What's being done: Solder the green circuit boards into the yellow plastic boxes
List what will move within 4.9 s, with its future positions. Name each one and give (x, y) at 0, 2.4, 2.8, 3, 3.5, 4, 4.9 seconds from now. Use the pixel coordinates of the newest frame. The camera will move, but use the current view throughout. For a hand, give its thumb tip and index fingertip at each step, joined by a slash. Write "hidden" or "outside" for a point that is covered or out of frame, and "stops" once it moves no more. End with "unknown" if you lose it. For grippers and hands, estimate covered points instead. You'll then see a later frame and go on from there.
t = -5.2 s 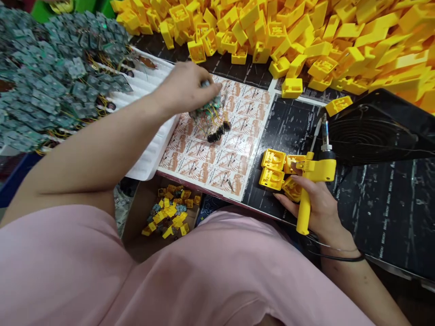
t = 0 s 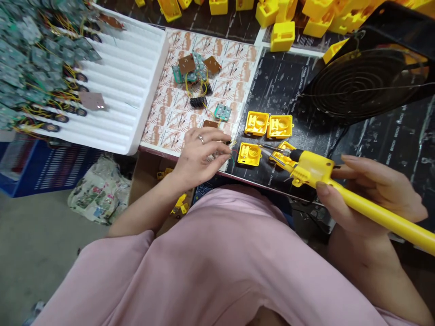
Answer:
yellow soldering gun: (336, 188) (355, 191) (336, 140) (276, 100) (279, 117) (370, 169) hidden
yellow plastic box: (256, 123) (256, 123) (256, 123) (256, 122) (253, 133) (250, 140) (250, 140)
left hand: (227, 153)/(227, 153) (238, 139)/(236, 140) (209, 117)/(220, 114) (215, 128)/(219, 131) (225, 124)/(227, 127) (243, 125)/(243, 128) (243, 126)/(243, 128)
right hand: (306, 183)/(348, 156) (318, 193)/(348, 158) (299, 156)/(293, 142) (261, 139)/(260, 116) (257, 147)/(255, 125) (358, 172)/(371, 139) unknown

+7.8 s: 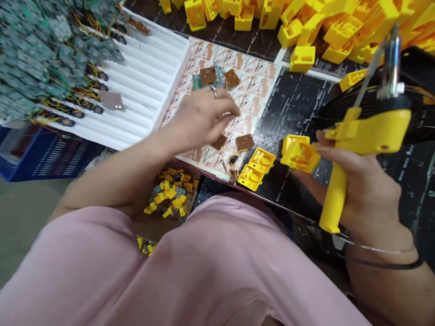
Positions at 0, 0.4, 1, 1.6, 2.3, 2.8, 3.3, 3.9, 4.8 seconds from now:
yellow soldering gun: (353, 145) (285, 113) (284, 103) (317, 104) (300, 113) (284, 112) (425, 186) (339, 191) (340, 190)
yellow plastic box: (302, 157) (266, 126) (266, 126) (266, 126) (266, 126) (268, 130) (270, 140) stops
green and brown wired circuit board: (219, 141) (219, 141) (250, 126) (269, 126) (260, 124) hidden hidden hidden hidden
left hand: (234, 125)/(241, 123) (217, 126)/(214, 128) (212, 119)/(220, 116) (258, 128)/(259, 121) (270, 110)/(272, 119) (243, 129)/(248, 130) (255, 132)/(255, 135) (259, 131)/(258, 133) (259, 132)/(257, 132)
right hand: (292, 175)/(311, 149) (260, 141)/(263, 117) (253, 130)/(262, 103) (271, 129)/(291, 106) (258, 136)/(277, 117) (262, 139)/(265, 117) outside (309, 176)/(331, 173) (310, 174)/(327, 182)

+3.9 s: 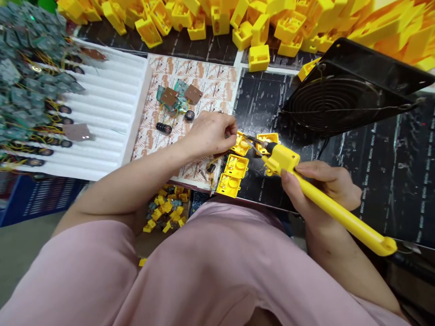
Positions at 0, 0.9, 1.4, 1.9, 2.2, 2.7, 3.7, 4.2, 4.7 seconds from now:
yellow soldering gun: (306, 186) (305, 184) (315, 181) (321, 184) (324, 185) (302, 189) (324, 183) (338, 180) (290, 135)
left hand: (230, 136)/(231, 136) (231, 136)/(231, 136) (231, 137)/(231, 137) (229, 136)/(233, 130) (229, 135)/(229, 138) (228, 142)/(226, 145) (230, 141)/(226, 143) (234, 154)/(243, 132) unknown
right hand: (279, 174)/(296, 169) (279, 172)/(292, 179) (290, 170)/(301, 177) (294, 170)/(330, 145) (298, 173)/(320, 166) (277, 181)/(288, 182) unknown

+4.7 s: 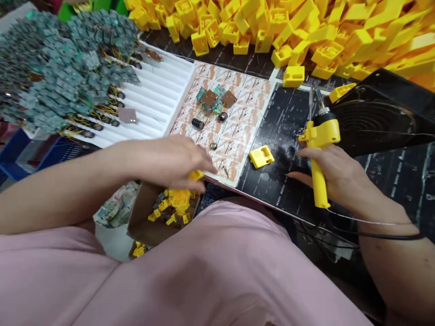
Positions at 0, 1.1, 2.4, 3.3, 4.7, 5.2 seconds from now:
yellow soldering gun: (317, 147) (307, 134) (288, 156) (354, 231) (354, 216) (350, 221)
yellow plastic box: (261, 157) (276, 157) (272, 164) (268, 171) stops
green and brown wired circuit board: (228, 100) (241, 77) hidden hidden (244, 169) (246, 167)
right hand: (287, 174)/(292, 156) (278, 153)/(284, 137) (272, 173)/(269, 158) (328, 220)/(340, 202) (313, 215)/(381, 197) unknown

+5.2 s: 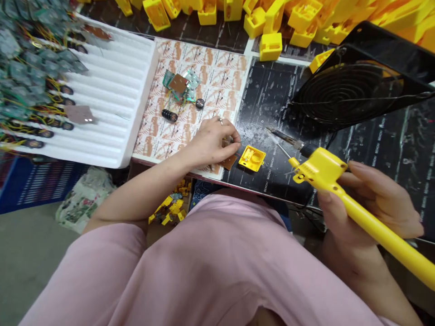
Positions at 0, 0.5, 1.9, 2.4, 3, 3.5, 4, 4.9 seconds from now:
yellow soldering gun: (336, 200) (332, 205) (353, 191) (344, 181) (335, 169) (253, 157) (284, 151) (282, 146)
yellow plastic box: (252, 159) (252, 159) (209, 180) hidden hidden hidden hidden hidden
yellow plastic box: (271, 47) (271, 47) (271, 47) (270, 50) (237, 151) (233, 160) (248, 165) (262, 160)
yellow plastic box: hidden hidden hidden (269, 27) (242, 131) (229, 120) stops
yellow plastic box: hidden hidden hidden hidden hidden (209, 157) (215, 147) (238, 159)
left hand: (238, 145)/(236, 146) (242, 149)/(240, 152) (214, 190)/(226, 175) (268, 41)/(272, 21) (242, 130)/(244, 124) (204, 158)/(207, 149) (220, 160)/(219, 137) (230, 126)/(235, 105)

